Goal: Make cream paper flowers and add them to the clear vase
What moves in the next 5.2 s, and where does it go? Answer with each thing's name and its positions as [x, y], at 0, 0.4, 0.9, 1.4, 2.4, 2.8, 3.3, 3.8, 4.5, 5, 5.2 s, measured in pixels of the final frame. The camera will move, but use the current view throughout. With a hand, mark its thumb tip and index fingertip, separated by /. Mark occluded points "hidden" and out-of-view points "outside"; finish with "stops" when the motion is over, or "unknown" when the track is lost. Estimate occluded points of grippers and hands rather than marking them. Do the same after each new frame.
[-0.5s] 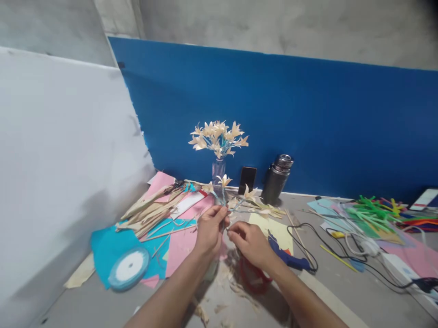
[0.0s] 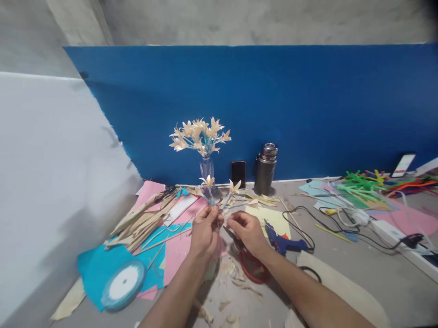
cream paper flower sprig with blue stems: [216, 196] [227, 202] [227, 203] [233, 200] [234, 203] [230, 204] stops
left hand: [220, 207]/[217, 210] [232, 214]/[228, 218] [232, 214]/[230, 214] [231, 216]/[233, 218] [233, 217]/[229, 216] [232, 213]/[229, 216] [232, 215]/[233, 216] [236, 217]/[234, 217] [236, 219]/[233, 220] [241, 221]/[237, 230] [241, 223]/[238, 230]
right hand: [228, 221]/[228, 224] [231, 217]/[234, 219] [233, 215]/[234, 216] [236, 210]/[237, 211] [237, 211]/[238, 219] [238, 211]/[237, 212] [237, 213]/[235, 212] [236, 214]/[237, 222] [237, 215]/[240, 219] [235, 217]/[236, 221] [234, 218]/[235, 221]

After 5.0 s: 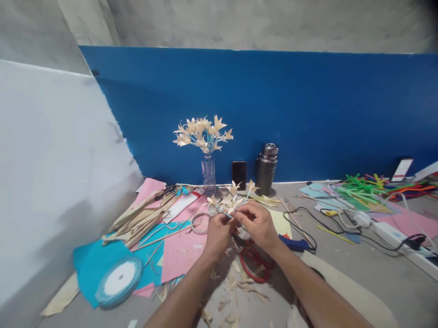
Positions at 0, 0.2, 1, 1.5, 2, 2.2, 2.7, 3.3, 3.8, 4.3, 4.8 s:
cream paper flower sprig with blue stems: [231, 200] [231, 200] [228, 199] [231, 201] [237, 199] [236, 199] [228, 205] [226, 205] [221, 203] [207, 193] [218, 176]
left hand: [241, 216]/[237, 225] [242, 219]/[238, 226] [236, 213]/[232, 216] [240, 218]/[238, 223] [240, 215]/[235, 216] [242, 216]/[236, 216] [237, 212]/[232, 215] [234, 211]/[231, 214] [230, 209]/[225, 211] [215, 192]/[211, 202] [229, 181]/[224, 184]
right hand: [236, 212]/[237, 216] [235, 212]/[236, 216] [240, 211]/[239, 213] [238, 213]/[237, 214] [251, 196]/[258, 201] [247, 199]/[253, 202] [239, 208]/[245, 209] [237, 210]/[237, 214] [234, 214]/[236, 212] [234, 213]/[237, 215] [242, 206]/[242, 207]

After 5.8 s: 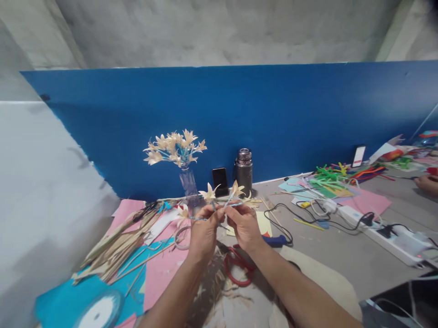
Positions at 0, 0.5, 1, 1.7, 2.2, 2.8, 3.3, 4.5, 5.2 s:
cream paper flower sprig with blue stems: [216, 201] [218, 202] [214, 205] [181, 203] [181, 217] [190, 219] [190, 221] [190, 224] [194, 223]
left hand: [225, 211]/[220, 211] [223, 211]/[218, 215] [221, 212]/[216, 216] [186, 209]/[182, 215] [183, 226]/[179, 232] [189, 227]/[184, 234] [190, 228]/[186, 233] [188, 231]/[185, 236] [193, 229]/[188, 235]
right hand: [225, 208]/[227, 207] [222, 210]/[222, 211] [220, 213]/[222, 212] [226, 206]/[229, 207] [217, 223]/[220, 224] [214, 241]/[214, 245] [215, 243]/[214, 246] [213, 243]/[214, 247] [216, 234]/[217, 240]

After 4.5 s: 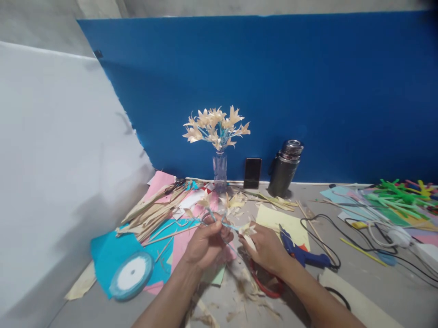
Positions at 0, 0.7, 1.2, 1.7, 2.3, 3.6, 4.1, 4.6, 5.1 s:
cream paper flower sprig with blue stems: [226, 215] [228, 214] [227, 213] [228, 214] [203, 215] [220, 212] [217, 211] [204, 220] [45, 277]
left hand: [224, 223]/[218, 226] [227, 221]/[220, 226] [226, 222]/[218, 225] [227, 223]/[219, 225] [222, 220]/[214, 222] [232, 223]/[224, 229] [221, 221]/[217, 224] [213, 231]/[208, 238] [70, 286]/[43, 303]
right hand: [243, 239]/[243, 243] [247, 230]/[246, 236] [243, 232]/[244, 240] [243, 234]/[242, 240] [245, 236]/[239, 235] [235, 245]/[237, 256] [236, 246]/[236, 257] [236, 249]/[235, 253] [256, 211]/[256, 215]

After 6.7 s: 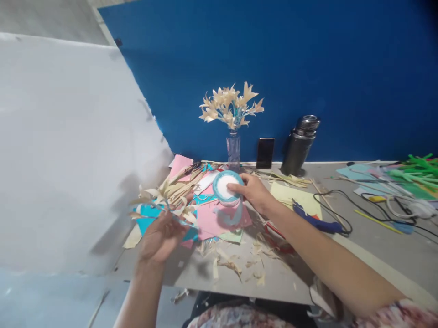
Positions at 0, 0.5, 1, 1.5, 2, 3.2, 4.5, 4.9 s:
cream paper flower sprig with blue stems: [163, 205] [182, 189] [201, 174] [239, 177] [249, 188] [249, 218] [205, 187] [205, 190]
light blue ribbon spool: [228, 187] [93, 170] [161, 197] [196, 211] stops
thin white tape roll: [229, 197] [229, 197] [244, 188] [264, 176] [262, 180] [263, 194] [232, 168] [234, 170]
right hand: [225, 188]/[231, 186] [104, 184]/[132, 181] [217, 206]/[220, 200] [267, 185]/[267, 185] [269, 197]/[261, 198] [277, 188]/[279, 196] [296, 219]/[300, 224] [349, 264]/[347, 264]

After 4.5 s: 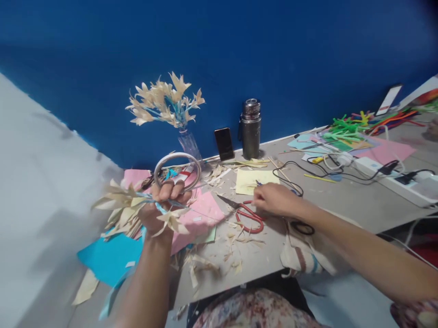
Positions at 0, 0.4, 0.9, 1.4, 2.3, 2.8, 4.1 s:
cream paper flower sprig with blue stems: [145, 203] [146, 207] [160, 210] [163, 204] [185, 205] [181, 187] [191, 201]
thin white tape roll: [177, 172] [180, 174] [187, 178] [187, 177] [201, 182] [200, 177] [210, 187]
black-handled scissors: [296, 224] [289, 219] [283, 209] [235, 199] [236, 199] [250, 188] [275, 225]
left hand: [157, 189]/[156, 201] [156, 203]/[158, 203] [164, 203]/[164, 202] [166, 201]/[165, 201] [177, 193]/[177, 200] [183, 190]/[183, 191] [186, 203]/[188, 203]
right hand: [257, 199]/[262, 203] [303, 222]/[302, 222] [288, 213]/[283, 210] [247, 203]/[253, 198] [243, 201]/[250, 199] [255, 192]/[262, 196] [288, 229]/[286, 228]

